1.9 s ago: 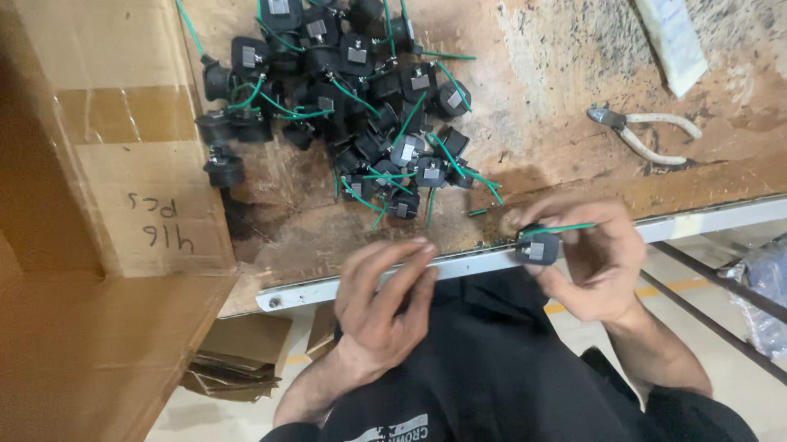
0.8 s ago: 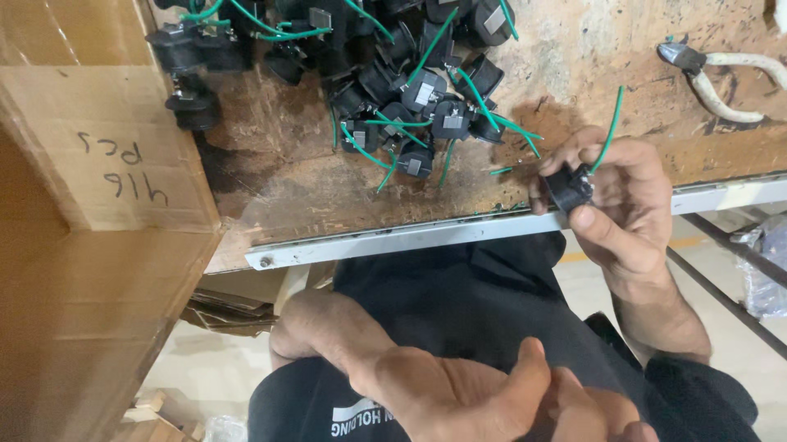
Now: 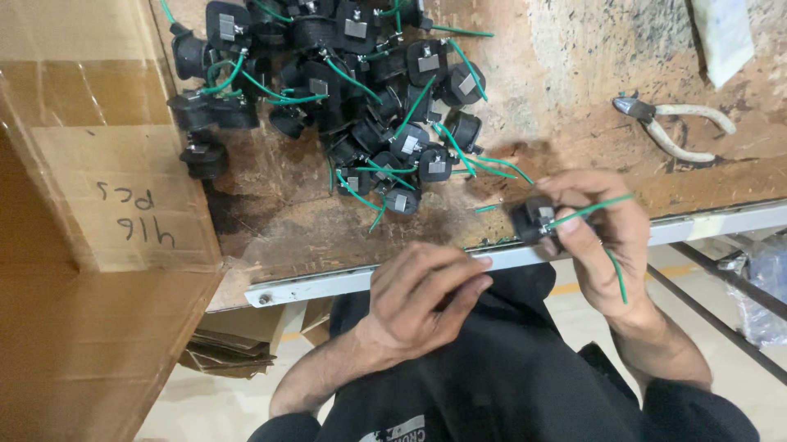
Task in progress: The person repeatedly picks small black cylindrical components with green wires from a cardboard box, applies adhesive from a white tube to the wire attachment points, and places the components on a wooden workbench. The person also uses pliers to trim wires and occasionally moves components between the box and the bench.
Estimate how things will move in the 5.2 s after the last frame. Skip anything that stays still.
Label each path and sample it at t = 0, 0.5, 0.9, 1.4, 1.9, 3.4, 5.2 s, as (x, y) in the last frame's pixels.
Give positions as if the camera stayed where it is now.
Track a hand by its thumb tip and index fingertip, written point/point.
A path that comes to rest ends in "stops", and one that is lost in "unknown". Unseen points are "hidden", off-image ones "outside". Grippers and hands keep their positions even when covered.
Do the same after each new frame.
black component with green wire: (580, 228) (531, 261) (533, 267) (587, 218) (607, 187) (542, 247) hidden
black component with green wire: (532, 219) (496, 255) (499, 265) (576, 206) (606, 174) (526, 236) hidden
black component with green wire: (462, 129) (462, 129) (462, 129) (462, 129) (527, 153) (490, 240) (480, 187)
left hand: (490, 277)/(484, 257) (478, 270)/(480, 229) (489, 279)/(483, 235) (457, 260)/(455, 248) (469, 254)/(471, 243) (470, 257)/(470, 226) (474, 233)/(462, 187)
right hand: (557, 220)/(553, 189) (491, 282)/(494, 229) (495, 290)/(489, 240) (518, 211)/(538, 177) (550, 143)/(567, 140) (488, 268)/(492, 204) (477, 152)/(467, 113)

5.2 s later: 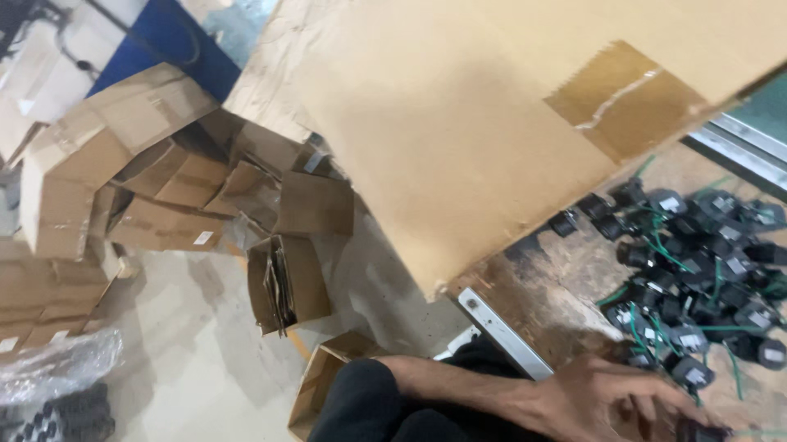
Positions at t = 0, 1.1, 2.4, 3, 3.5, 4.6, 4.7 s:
black component with green wire: (697, 432) (697, 431) (694, 441) outside hidden hidden hidden
black component with green wire: (690, 372) (690, 372) (690, 372) (690, 372) (690, 372) outside outside
black component with green wire: (642, 372) (642, 372) (642, 372) (642, 372) (642, 372) (643, 394) (643, 408)
left hand: outside/(673, 417) outside/(702, 409) outside/(699, 414) outside (610, 381)/(617, 371) (600, 368)/(609, 360) (598, 375)/(608, 368)
right hand: (680, 413)/(700, 384) outside outside outside outside/(694, 431) outside outside

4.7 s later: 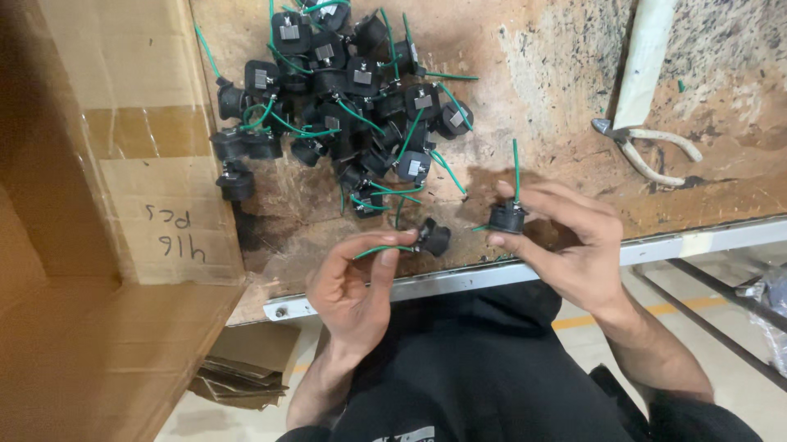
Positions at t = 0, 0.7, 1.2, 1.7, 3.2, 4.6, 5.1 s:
white adhesive tube: (643, 59) (643, 59) (643, 59) (643, 59) (598, 224) (654, 52) (654, 52)
black component with green wire: (505, 217) (529, 240) (516, 260) hidden hidden hidden hidden
black component with green wire: (433, 238) (463, 259) (468, 269) (476, 237) (466, 237) (518, 268) hidden
left hand: (390, 250)/(388, 239) (416, 255)/(415, 244) (460, 285)/(443, 247) (477, 257)/(454, 213) (468, 265)/(458, 221) (504, 295)/(510, 249) (387, 259)/(353, 223)
right hand: (495, 238)/(506, 191) (489, 294)/(489, 233) (478, 275)/(476, 243) (739, 135)/(765, 110) (665, 237)/(625, 212) (554, 245)/(559, 237) (585, 200)/(595, 185)

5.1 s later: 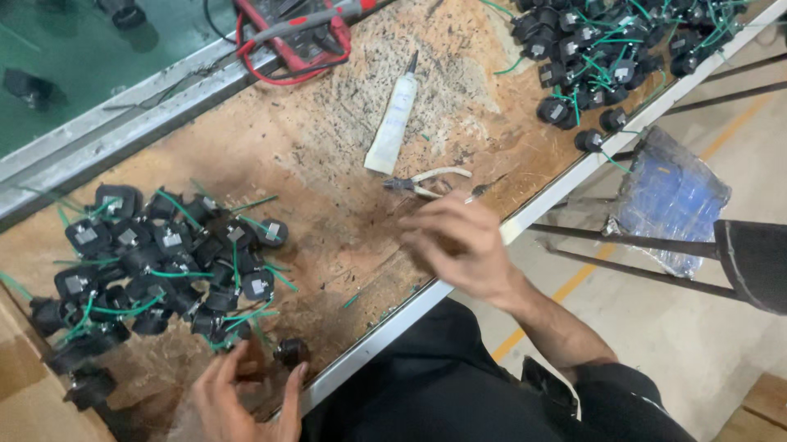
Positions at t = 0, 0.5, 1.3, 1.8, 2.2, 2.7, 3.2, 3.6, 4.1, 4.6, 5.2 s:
black component with green wire: (290, 354) (323, 331) (356, 320) (354, 321) (386, 311) (376, 307) (387, 306) (382, 310) (385, 306) (391, 305) (393, 315)
black component with green wire: (230, 331) (230, 331) (230, 331) (230, 331) (230, 331) (302, 324) (368, 320) (377, 328) (369, 303) (378, 305) (374, 317)
black component with green wire: hidden hidden hidden hidden hidden (206, 316) (206, 316) (251, 335) (334, 331) (348, 331) (349, 351)
black component with green wire: (257, 285) (257, 285) (257, 285) (257, 285) (257, 285) (257, 285) (257, 285) (283, 324) (301, 328) (318, 332) (318, 332)
left hand: (297, 367)/(245, 351) (325, 351)/(301, 329) (348, 341)/(330, 314) (349, 344)/(332, 316) (312, 361)/(295, 357) (287, 345)/(281, 338) (278, 329)/(259, 302) (288, 335)/(268, 330) (320, 340)/(315, 330) (315, 338)/(303, 329) (318, 339)/(307, 334)
right hand: (412, 240)/(408, 227) (355, 351)/(322, 305) (369, 334)/(346, 300) (375, 332)/(348, 300) (399, 355)/(375, 307) (357, 344)/(327, 302) (372, 349)/(353, 306) (385, 363)/(366, 314) (365, 350)/(337, 303) (371, 352)/(347, 316) (381, 367)/(357, 332)

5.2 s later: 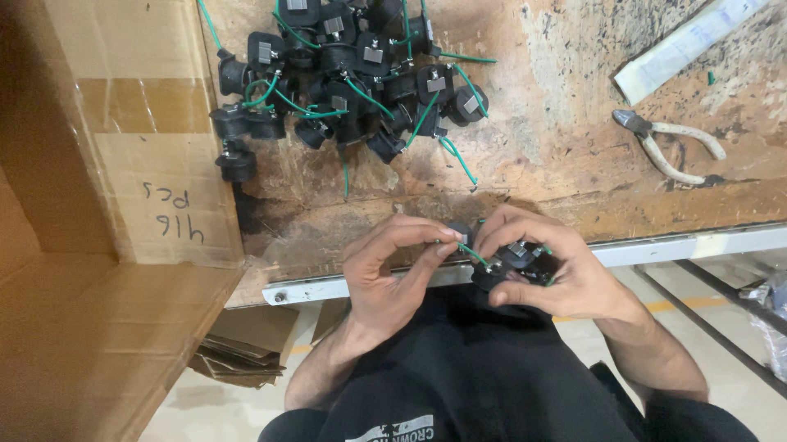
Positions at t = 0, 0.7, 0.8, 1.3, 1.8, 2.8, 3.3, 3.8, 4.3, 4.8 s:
black component with green wire: (488, 276) (532, 248) (533, 249) (545, 280) (551, 259) (553, 270) (548, 270) (538, 267) (757, 201) hidden
black component with green wire: (459, 236) (470, 249) (471, 252) (507, 287) (547, 235) (559, 232) hidden hidden hidden hidden
black component with green wire: hidden (426, 122) (426, 122) (426, 122) (496, 234) (503, 257) (498, 257) (467, 257) (434, 232) (421, 227)
left hand: (448, 243)/(444, 233) (403, 223)/(397, 222) (405, 224)/(399, 224) (431, 226)/(441, 200) (463, 212)/(458, 206) (486, 252)/(485, 235) (481, 251)/(477, 235) (450, 263)/(444, 223) (436, 255)/(431, 205) (427, 249)/(418, 202)
right hand: (492, 303)/(484, 257) (548, 281)/(533, 232) (562, 292)/(534, 242) (517, 307)/(504, 263) (509, 272)/(524, 225) (508, 265)/(525, 239) (508, 268)/(521, 240) (483, 274)/(502, 245) (661, 180)/(700, 176) outside

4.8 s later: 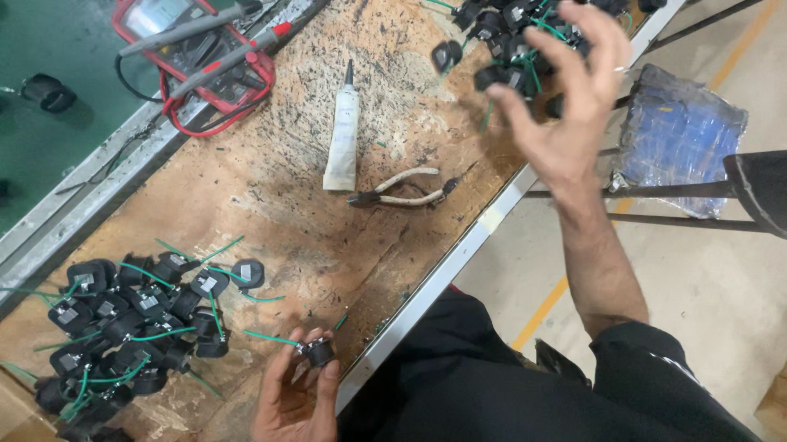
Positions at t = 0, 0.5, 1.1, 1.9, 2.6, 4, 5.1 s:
white adhesive tube: (343, 135) (343, 135) (343, 135) (391, 133) (472, 315) (456, 313) (272, 173)
black component with green wire: (317, 352) (323, 353) (314, 377) (341, 304) (323, 336) (321, 334) (335, 327)
black component with green wire: hidden hidden (370, 287) (333, 328) (299, 401) (306, 402) (311, 384)
left hand: (333, 367)/(293, 340) (339, 366)/(302, 334) (340, 360)/(314, 342) (355, 317)/(324, 302) (341, 348)/(299, 339) (337, 353)/(302, 348) (350, 347)/(307, 318)
right hand: (496, 92)/(530, 50) (564, 84)/(548, 53) (384, 297)/(373, 273) (391, 145)/(368, 130) (461, 316)/(467, 299) (441, 323)/(449, 293) (346, 324)/(328, 315)

